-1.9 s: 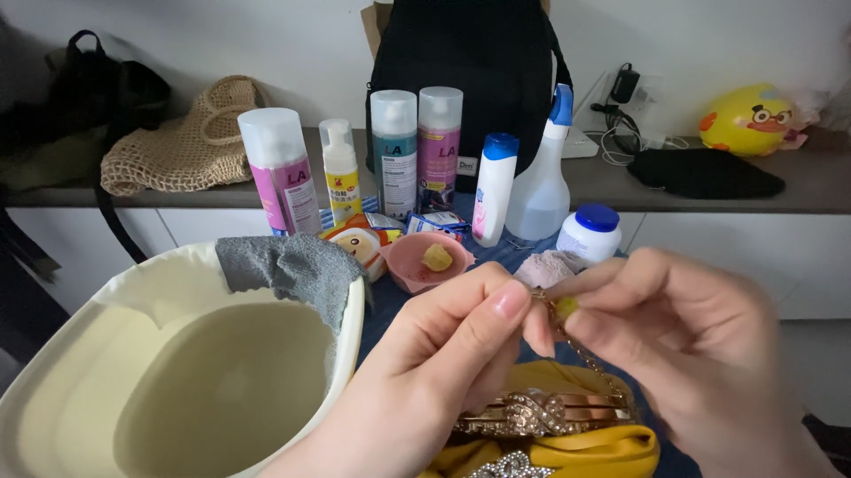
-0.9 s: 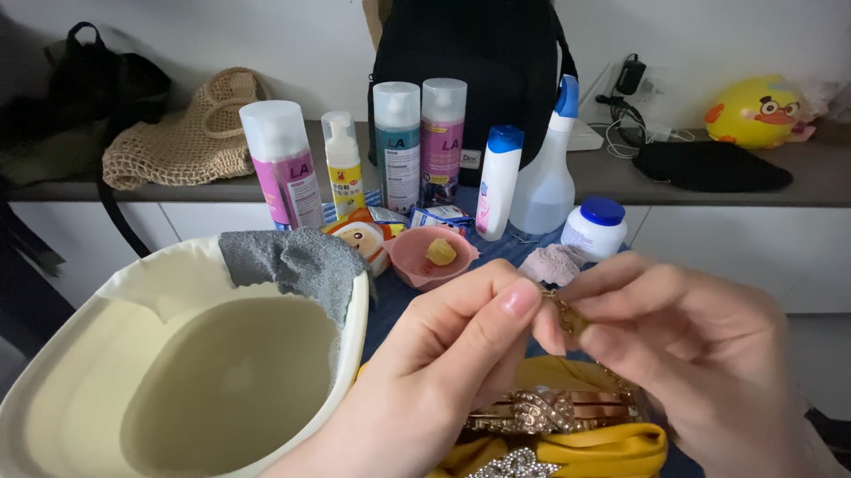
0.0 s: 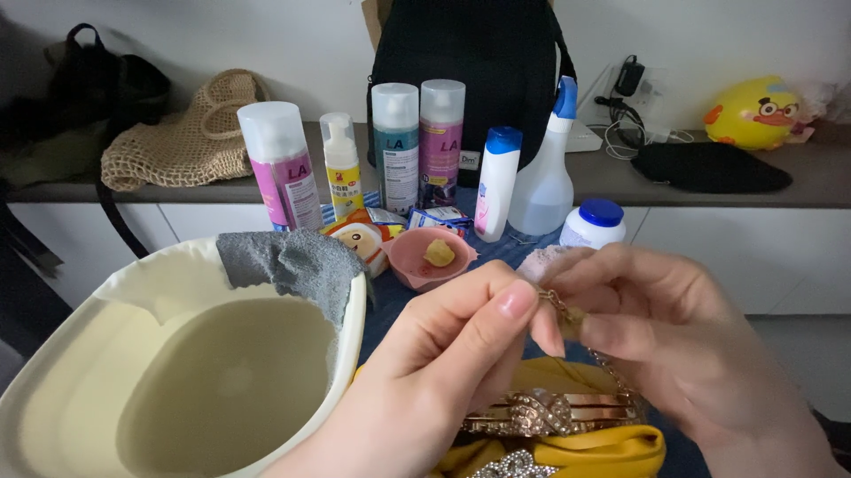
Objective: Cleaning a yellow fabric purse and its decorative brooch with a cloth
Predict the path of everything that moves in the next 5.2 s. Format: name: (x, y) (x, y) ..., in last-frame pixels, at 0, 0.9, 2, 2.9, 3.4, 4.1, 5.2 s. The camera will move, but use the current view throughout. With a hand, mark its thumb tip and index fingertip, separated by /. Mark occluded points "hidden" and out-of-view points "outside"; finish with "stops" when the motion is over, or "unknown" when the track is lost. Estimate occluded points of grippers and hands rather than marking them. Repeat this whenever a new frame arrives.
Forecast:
small yellow scrubbing piece: (572, 323) (575, 339) (584, 356) (595, 381) (582, 358) (581, 364) (616, 384)
left hand: (520, 291)/(550, 351) (524, 286)/(550, 348) (520, 288)/(545, 348) (514, 287)/(541, 345) (511, 283)/(538, 343) (511, 287)/(537, 345) (509, 285)/(572, 305)
right hand: (582, 327)/(564, 288) (589, 341)/(603, 332) (591, 354)/(620, 351) (606, 383)/(620, 364) (591, 360)/(597, 350) (593, 367)/(634, 364) (615, 384)/(632, 371)

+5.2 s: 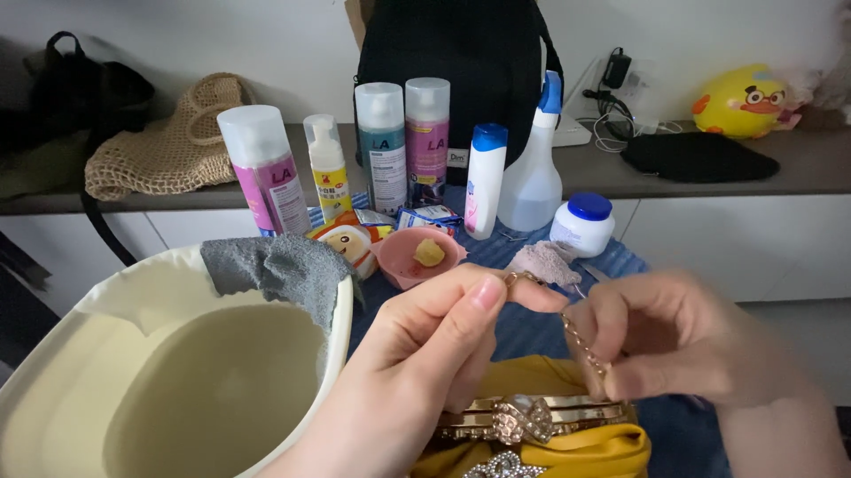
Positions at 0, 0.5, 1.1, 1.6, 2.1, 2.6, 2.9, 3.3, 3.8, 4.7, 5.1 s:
yellow purse with brooch and gold chain: (525, 436) (524, 436) (518, 435) (515, 431) (511, 420) (514, 413) (514, 412) (514, 415) (518, 413) (510, 448) (458, 462)
small yellow scrubbing piece: (605, 381) (618, 388) (632, 384) (613, 382) (600, 352) (603, 377) (603, 377) (608, 377) (610, 373) (581, 320) (533, 301)
left hand: (493, 287)/(557, 304) (490, 286)/(557, 284) (488, 285)/(554, 276) (476, 278)/(539, 259) (479, 272)/(535, 251) (475, 271)/(530, 251) (476, 268)/(524, 245) (474, 274)/(535, 251) (479, 265)/(470, 346) (488, 302)/(526, 296) (438, 370)/(441, 327)
right hand: (604, 382)/(621, 368) (613, 389)/(622, 375) (628, 385)/(648, 372) (605, 395)/(614, 370) (621, 361)/(601, 342) (621, 383)/(621, 385) (625, 385)/(620, 384) (622, 381)/(619, 377) (625, 376)/(623, 380) (582, 329)/(573, 318) (539, 305)/(529, 305)

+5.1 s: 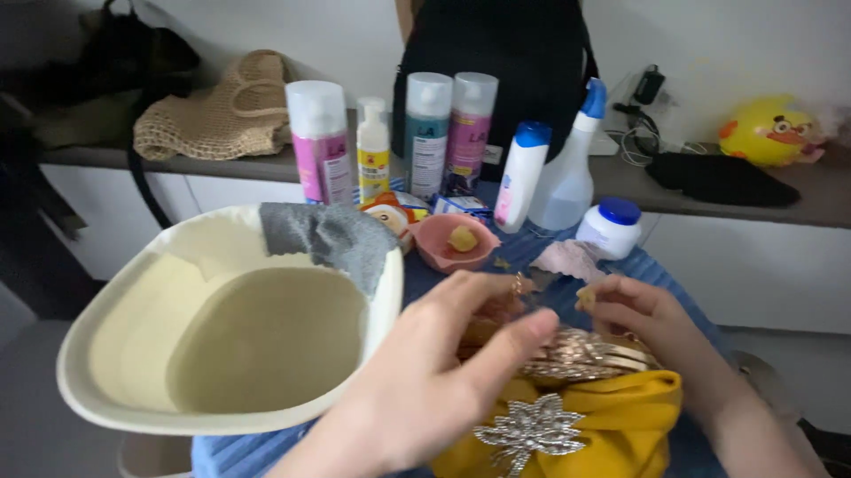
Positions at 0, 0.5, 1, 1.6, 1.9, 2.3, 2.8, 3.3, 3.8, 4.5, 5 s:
yellow purse with brooch and gold chain: (552, 405) (550, 417) (517, 397) (474, 371) (480, 383) (485, 391) (463, 387) (407, 339) (437, 342) (471, 393) (518, 420)
small yellow scrubbing piece: (585, 297) (526, 274) (497, 273) stops
gray and green cloth: (356, 243) (356, 243) (356, 243) (372, 252) (407, 246) (364, 279) (379, 242) (383, 260) stops
white wipe: (213, 236) (213, 236) (213, 236) (213, 236) (213, 236) (213, 236) (213, 236) (213, 236) (213, 236) (287, 116) (761, 304)
left hand: (547, 321)/(532, 294) (546, 433)/(533, 339) (520, 421)/(518, 348) (492, 345)/(491, 348) (491, 357)/(503, 336) (483, 380)/(502, 344) (466, 367)/(497, 336) (498, 353)/(498, 336) (510, 350)/(513, 342) (447, 425)/(497, 334) (513, 394)/(498, 310)
right hand: (590, 302)/(579, 301) (537, 282)/(537, 278) (524, 240)/(532, 252) (386, 252)/(383, 232) (382, 202)/(412, 221) (321, 296)/(328, 279) (371, 217)/(357, 228) (397, 244)/(388, 263) (299, 225)/(283, 238) (279, 84)/(274, 46) (751, 237)/(730, 216)

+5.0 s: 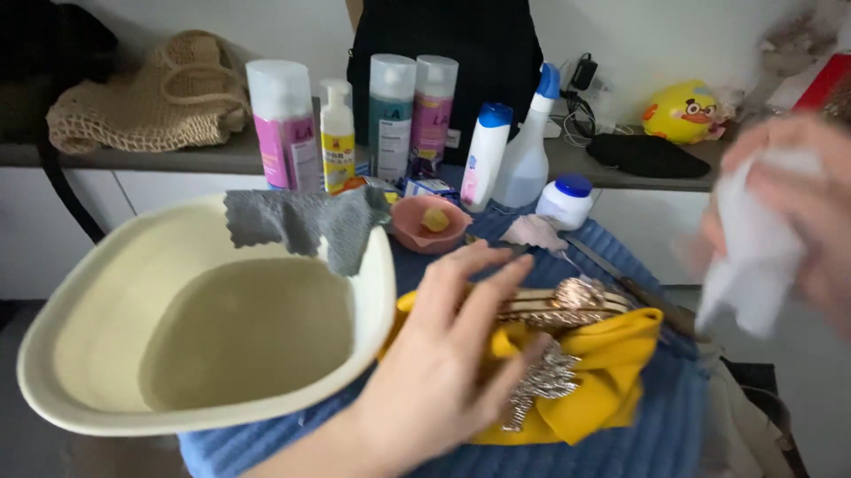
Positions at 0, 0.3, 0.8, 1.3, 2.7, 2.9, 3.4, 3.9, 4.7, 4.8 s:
yellow purse with brooch and gold chain: (552, 365) (572, 370) (563, 357) (546, 353) (545, 326) (553, 325) (543, 322) (540, 318) stops
white wipe: (758, 246) (690, 366) (589, 304) (545, 309) (567, 319) (596, 327) (567, 331) (561, 331) (548, 331) (542, 334)
left hand: (543, 341)/(524, 260) (568, 330)/(531, 285) (565, 283)/(531, 275) (542, 286)/(530, 271) (514, 294)/(525, 304) (520, 298)/(526, 304) (513, 302)/(530, 298) (518, 304)/(531, 292) stops
right hand: (744, 186)/(722, 168) (692, 375)/(636, 325) (598, 342)/(570, 323) (556, 347)/(534, 334) (584, 324)/(558, 342) (614, 339)/(601, 331) (566, 321)/(554, 331) (554, 313)/(544, 316) (556, 329)/(538, 318) (555, 330)/(534, 321)

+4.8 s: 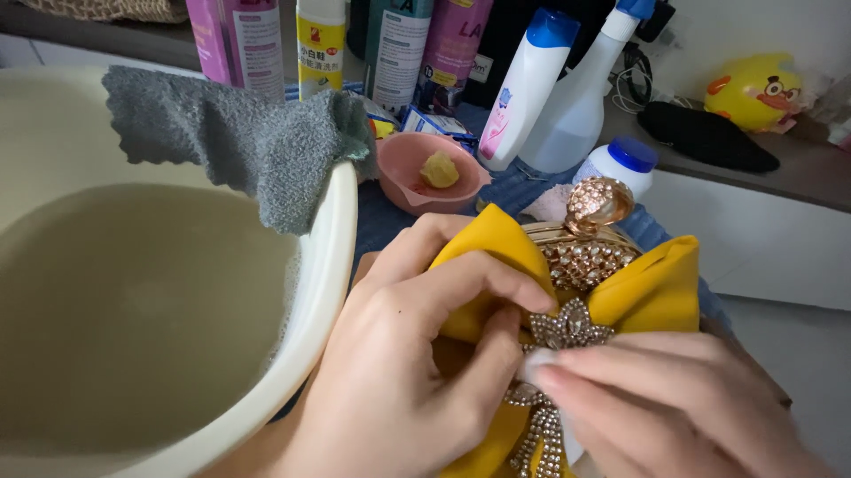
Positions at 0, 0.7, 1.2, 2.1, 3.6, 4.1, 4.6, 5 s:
yellow purse with brooch and gold chain: (558, 352) (553, 368) (547, 378) (539, 384) (539, 379) (544, 375) (545, 373) (544, 400)
white wipe: (543, 372) (536, 403) (544, 427) hidden (551, 435) (575, 402) (565, 436) (565, 447)
left hand: (514, 320)/(545, 303) (501, 314)/(544, 299) (497, 313)/(543, 299) (483, 303)/(536, 294) (489, 295)/(543, 291) (497, 292)/(549, 294) (498, 295)/(550, 294) (494, 302)/(550, 300)
right hand: (567, 369)/(534, 351) (579, 392)/(529, 407) (564, 412)/(544, 427) (497, 401)/(484, 408) (549, 368)/(524, 382) (611, 364)/(567, 368) (592, 383)/(586, 413) (547, 408)/(517, 380)

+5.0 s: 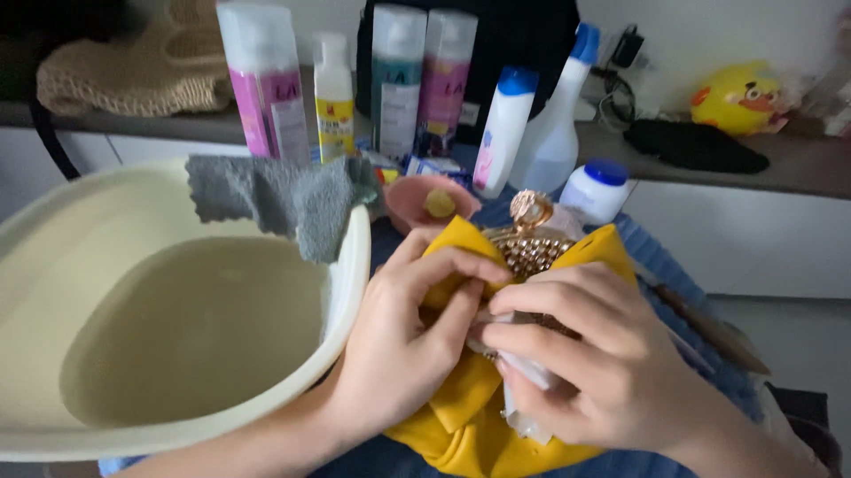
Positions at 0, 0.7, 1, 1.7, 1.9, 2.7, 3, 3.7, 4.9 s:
yellow purse with brooch and gold chain: (505, 345) (514, 349) (518, 349) (524, 344) (522, 340) (528, 340) (530, 339) (550, 350) (525, 331)
white wipe: (519, 372) (535, 384) (541, 416) (553, 368) (543, 373) (561, 334) (577, 303) (600, 392) (567, 363)
left hand: (466, 283)/(504, 279) (486, 297)/(507, 276) (502, 299)/(508, 279) (492, 309)/(514, 297) (502, 308)/(512, 292) (494, 304)/(516, 287) (495, 304)/(516, 286) (526, 356)/(539, 306) (508, 334)/(537, 318)
right hand: (506, 349)/(484, 332) (520, 340)/(501, 335) (533, 386)/(517, 400) (560, 335)/(548, 347) (534, 345)/(516, 338) (564, 327)/(549, 332) (607, 290)/(573, 289) (632, 387)/(606, 408) (599, 366)/(571, 374)

